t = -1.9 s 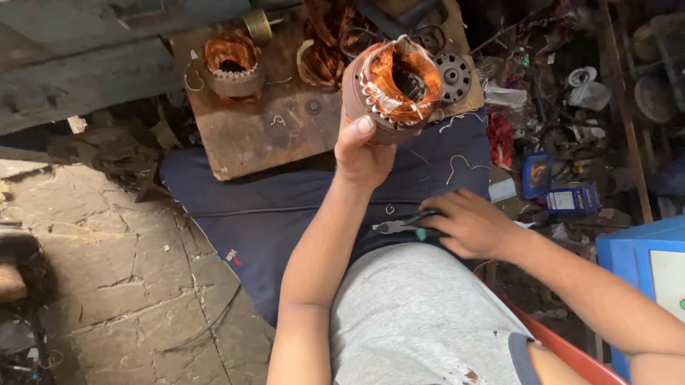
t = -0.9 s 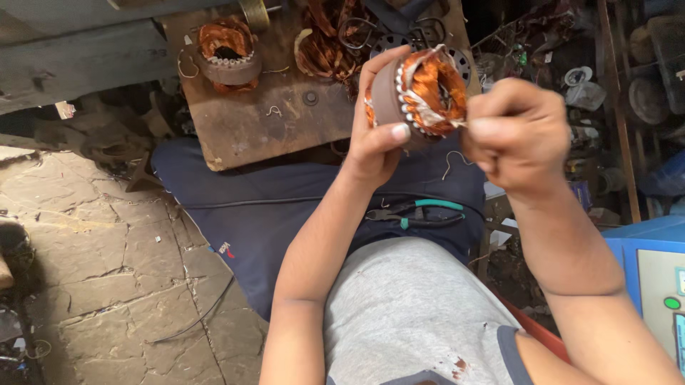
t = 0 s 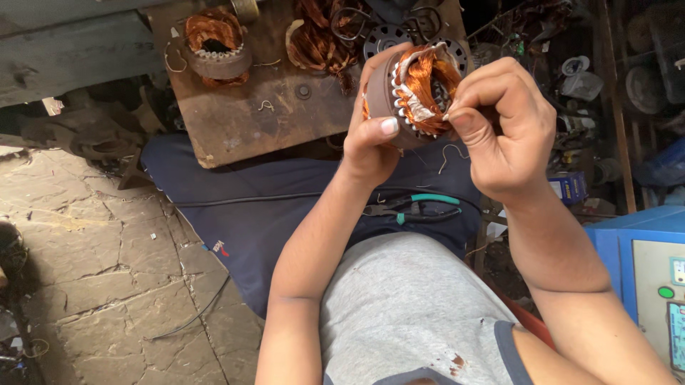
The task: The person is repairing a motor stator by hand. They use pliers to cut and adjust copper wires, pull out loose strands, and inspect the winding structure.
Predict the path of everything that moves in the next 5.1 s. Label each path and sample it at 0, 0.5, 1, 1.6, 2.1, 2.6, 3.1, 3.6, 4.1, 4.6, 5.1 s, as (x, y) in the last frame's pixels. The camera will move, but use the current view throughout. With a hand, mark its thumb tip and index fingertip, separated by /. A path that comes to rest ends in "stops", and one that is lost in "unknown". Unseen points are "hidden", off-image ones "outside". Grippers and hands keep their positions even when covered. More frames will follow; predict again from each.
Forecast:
copper-wound motor stator: (412, 94) (419, 96) (420, 95) (413, 101) (408, 96) (404, 95) (389, 103) (382, 91) (371, 77) (332, 76) (318, 74)
short piece of white binding string: (445, 117) (462, 109) (469, 106) (455, 121) (456, 111) (457, 107) (449, 103) (441, 99) (433, 96) (481, 82) hidden
left hand: (390, 125)/(402, 55) (400, 121)/(412, 60) (398, 125)/(410, 61) (387, 132)/(400, 62) (392, 130)/(389, 57) (401, 134)/(380, 55) (403, 155)/(366, 53) (392, 144)/(358, 48) (371, 127)/(343, 44) (312, 125)/(312, 40) (283, 115)/(310, 39)
right hand: (449, 107)/(464, 106) (478, 99)/(475, 100) (500, 90)/(487, 98) (484, 120)/(473, 150) (479, 97)/(473, 136) (470, 93)/(480, 123) (457, 111)/(452, 132) (450, 95)/(456, 126) (447, 69)/(464, 106) (493, 52)/(496, 90) (390, 114)/(415, 112)

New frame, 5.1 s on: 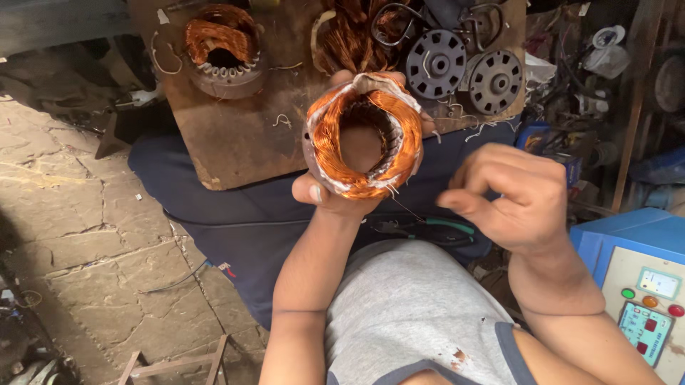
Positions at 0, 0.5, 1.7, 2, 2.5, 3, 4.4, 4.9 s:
copper-wound motor stator: (363, 139) (385, 151) (385, 169) (422, 213) (436, 298) (470, 224) (442, 221) (430, 202)
left hand: (317, 192)/(355, 81) (346, 205)/(363, 94) (304, 183)/(412, 125) (330, 218)/(451, 153) (360, 289)/(472, 253) (394, 273)/(414, 167) (354, 225)/(454, 155) (354, 211)/(440, 138)
right hand: (438, 190)/(466, 187) (418, 201)/(443, 176) (563, 165)/(562, 171) (537, 229)/(556, 215) (443, 317)/(450, 331) (497, 284)/(562, 232) (448, 290)/(493, 291) (486, 284)/(501, 303)

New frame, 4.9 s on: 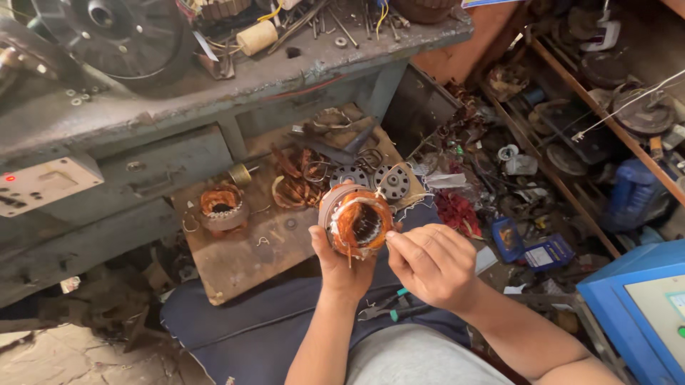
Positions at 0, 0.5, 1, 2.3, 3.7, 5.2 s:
copper-wound motor stator: (355, 220) (345, 223) (330, 224) (313, 225) (313, 234) (320, 232)
pliers with teal and black handles: (394, 307) (394, 307) (394, 307) (437, 284) (371, 221) (431, 257)
left hand: (306, 231)/(348, 190) (310, 230)/(334, 196) (292, 234)/(312, 203) (270, 244)/(313, 213) (269, 248)/(307, 218) (275, 245)/(325, 216)
right hand: (395, 236)/(394, 230) (382, 235)/(390, 235) (361, 230)/(362, 226) (443, 301)/(434, 296) (388, 220)/(364, 210) (426, 270)/(418, 267)

